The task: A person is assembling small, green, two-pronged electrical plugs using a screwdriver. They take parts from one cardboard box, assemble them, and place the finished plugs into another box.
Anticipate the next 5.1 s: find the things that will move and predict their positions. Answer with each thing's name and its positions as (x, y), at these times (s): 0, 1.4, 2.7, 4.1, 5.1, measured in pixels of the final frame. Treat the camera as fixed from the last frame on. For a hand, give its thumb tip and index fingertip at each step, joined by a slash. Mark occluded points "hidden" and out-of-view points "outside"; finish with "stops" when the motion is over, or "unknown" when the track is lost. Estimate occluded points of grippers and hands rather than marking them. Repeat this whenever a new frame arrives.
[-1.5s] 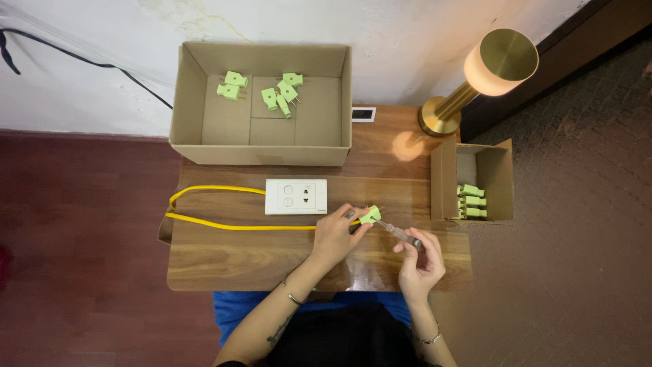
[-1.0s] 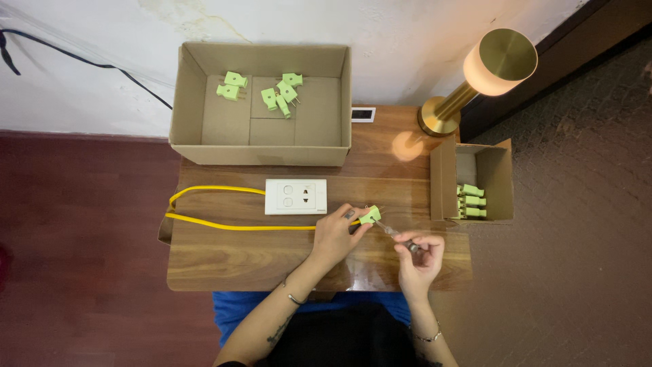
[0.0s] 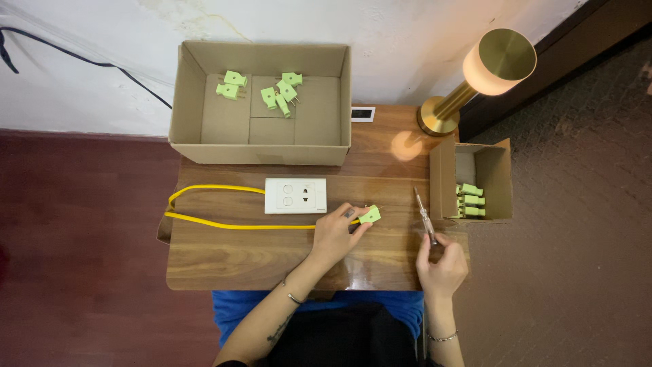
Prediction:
green plug cover half: (370, 214) (369, 219) (375, 201) (378, 192) (378, 192)
left hand: (370, 223)/(366, 211) (354, 225)/(355, 219) stops
right hand: (429, 236)/(438, 239) (372, 228)/(371, 213) (379, 207)/(381, 195) (384, 208)/(378, 202) (388, 208)/(385, 206)

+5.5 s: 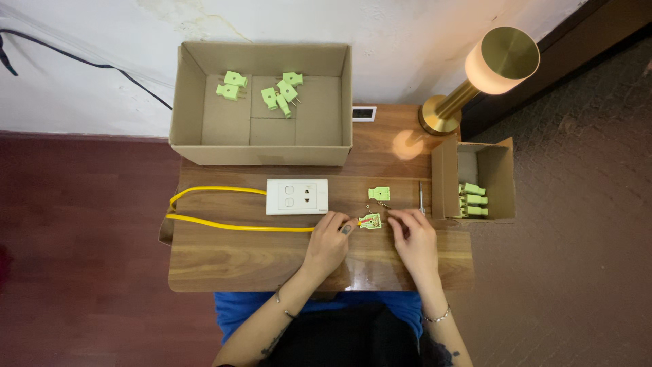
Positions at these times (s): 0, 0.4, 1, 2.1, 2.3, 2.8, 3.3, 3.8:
yellow cable: (229, 227) (230, 227) (230, 227) (222, 238) stops
brass plug prong: hidden (385, 224) (381, 211) (381, 212) (381, 212) (381, 213) (380, 212) (378, 220)
left hand: (349, 224)/(355, 224) (350, 224)/(356, 224) (354, 225)/(357, 226) (299, 221)/(301, 224) (297, 220)/(300, 225) (330, 233)/(328, 234) (373, 233)/(368, 215) (366, 229)/(364, 216)

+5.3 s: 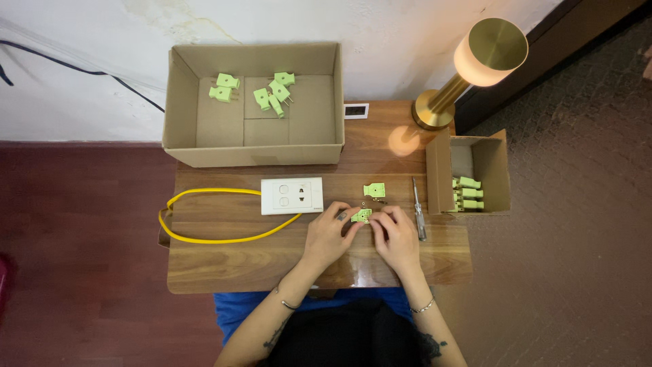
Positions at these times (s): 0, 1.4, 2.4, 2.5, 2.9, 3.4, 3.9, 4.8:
green plug cover half: (375, 190) (375, 190) (375, 190) (375, 190) (370, 187) (374, 185) (371, 187) (366, 217)
brass plug prong: (380, 201) (376, 220) stops
right hand: (373, 221)/(371, 220) (382, 215)/(376, 216) (376, 216)/(372, 213) (379, 212)/(374, 209) (375, 199)/(373, 184) (379, 197)/(383, 195) (372, 199)/(381, 184) (370, 226)/(369, 209)

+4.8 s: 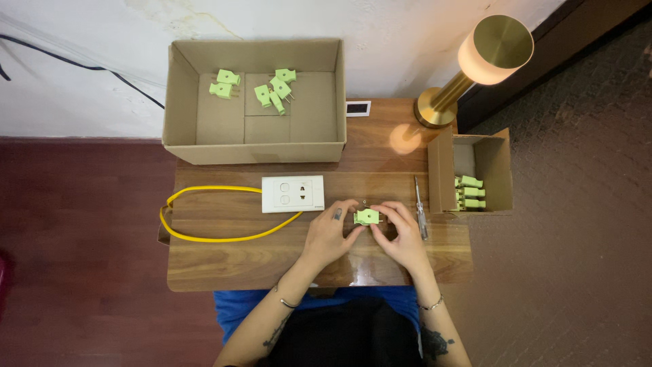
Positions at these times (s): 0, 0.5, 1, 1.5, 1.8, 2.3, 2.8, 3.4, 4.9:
left hand: (360, 229)/(357, 207) (355, 227)/(357, 215) (354, 227)/(357, 217) (361, 227)/(359, 217) (362, 229)/(359, 223) (361, 232)/(357, 228) (358, 209)/(362, 205) (362, 205)/(362, 204) (363, 225)/(356, 225)
right hand: (372, 225)/(371, 208) (371, 227)/(368, 210) (372, 228)/(368, 211) (370, 230)/(368, 213) (371, 228)/(371, 223) (370, 226)/(372, 215) stops

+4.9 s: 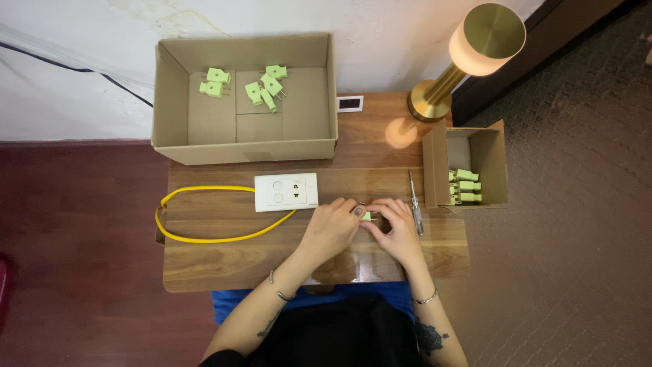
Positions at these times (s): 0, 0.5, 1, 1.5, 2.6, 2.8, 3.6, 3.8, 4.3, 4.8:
brass plug prong: (374, 218) (374, 219) (373, 219) (370, 219) (375, 200) hidden hidden hidden hidden (377, 203)
brass plug prong: (374, 213) (374, 214) (373, 214) (369, 213) hidden hidden (376, 199) (376, 198) (379, 199) (373, 198)
left hand: (357, 222)/(350, 222) (357, 225)/(352, 223) (356, 228)/(350, 225) (354, 226)/(356, 220) (365, 215)/(362, 209) (361, 204)/(359, 211) (364, 210)/(356, 217) (363, 209)/(355, 217) (366, 217)/(366, 217) (361, 215)/(363, 209)
right hand: (362, 223)/(365, 210) (362, 224)/(364, 211) (361, 225)/(363, 211) (367, 204)/(363, 200) (389, 209)/(389, 207) (381, 212)/(381, 212) (371, 217)/(370, 214) (371, 218)/(372, 214) (368, 219)/(370, 214) (404, 217)/(404, 215)

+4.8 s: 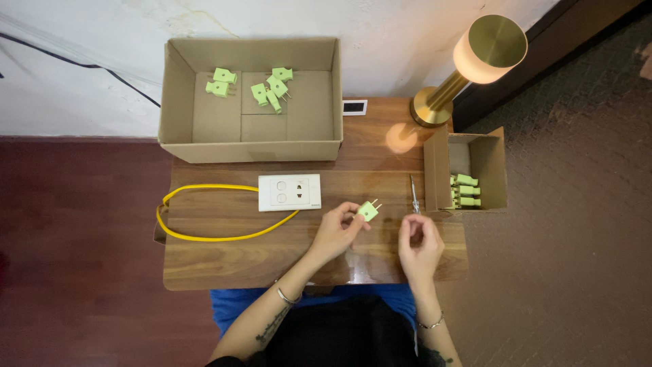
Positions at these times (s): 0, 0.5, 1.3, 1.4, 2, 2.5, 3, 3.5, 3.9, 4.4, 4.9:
clear-handled screwdriver: (416, 204) (412, 214) (400, 227) (398, 227) (394, 228) stops
right hand: (406, 221)/(405, 219) (411, 222)/(418, 221) (411, 235)/(403, 229) (418, 241)/(401, 229) (415, 235)/(394, 229) (386, 235)/(388, 231) (384, 234)/(393, 219) (391, 231)/(396, 231) (392, 233)/(399, 231) (386, 233)/(397, 234) (389, 232)/(386, 221)

